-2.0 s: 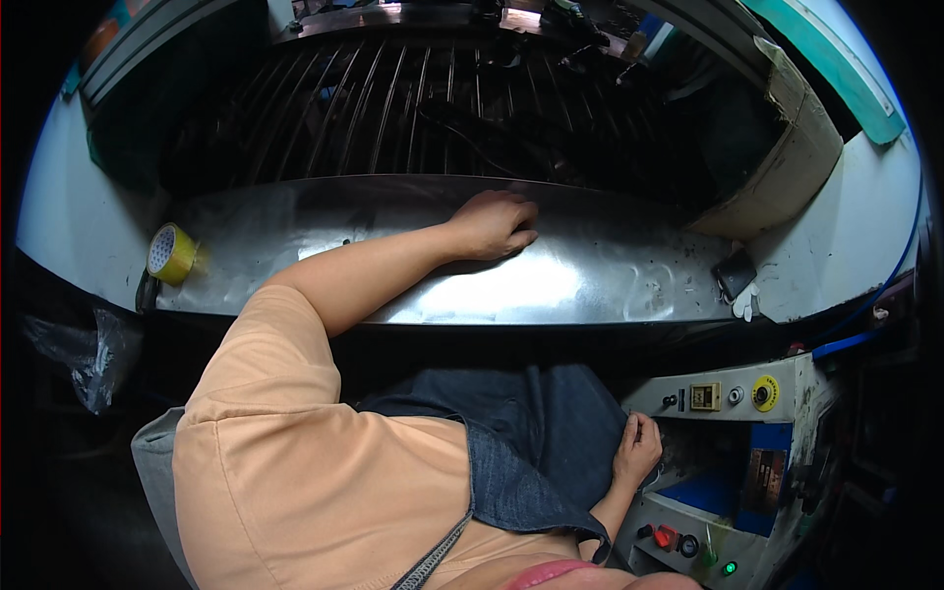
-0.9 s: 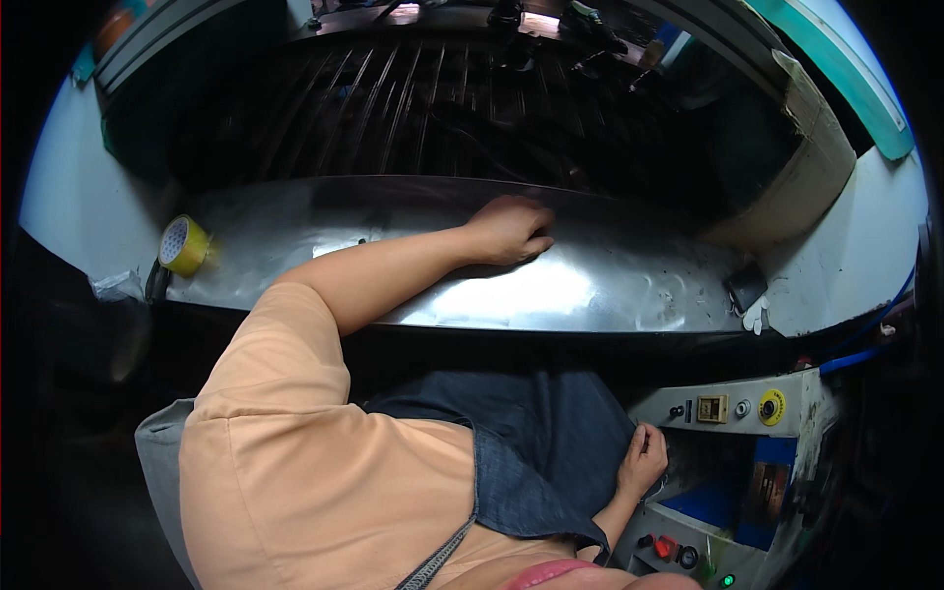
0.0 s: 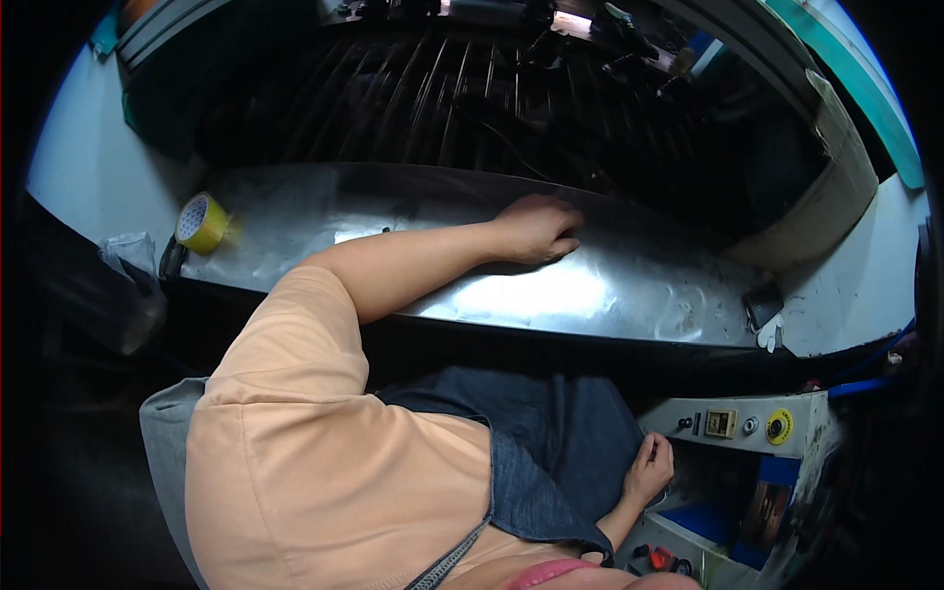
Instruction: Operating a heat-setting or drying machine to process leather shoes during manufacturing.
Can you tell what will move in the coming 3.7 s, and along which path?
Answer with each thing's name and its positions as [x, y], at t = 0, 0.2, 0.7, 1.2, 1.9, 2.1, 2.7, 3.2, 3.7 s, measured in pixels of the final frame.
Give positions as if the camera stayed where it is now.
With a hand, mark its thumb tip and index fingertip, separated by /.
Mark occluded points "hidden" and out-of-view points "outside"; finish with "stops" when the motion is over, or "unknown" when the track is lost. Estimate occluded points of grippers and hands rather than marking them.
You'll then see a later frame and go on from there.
right hand: [652, 437]/[653, 436] [652, 437]/[652, 435] [652, 437]/[651, 435] [651, 436]/[651, 435] [652, 434]/[652, 434] [653, 438]/[652, 438] [643, 437]/[646, 437] [649, 470]/[649, 469] [651, 479]/[650, 478]

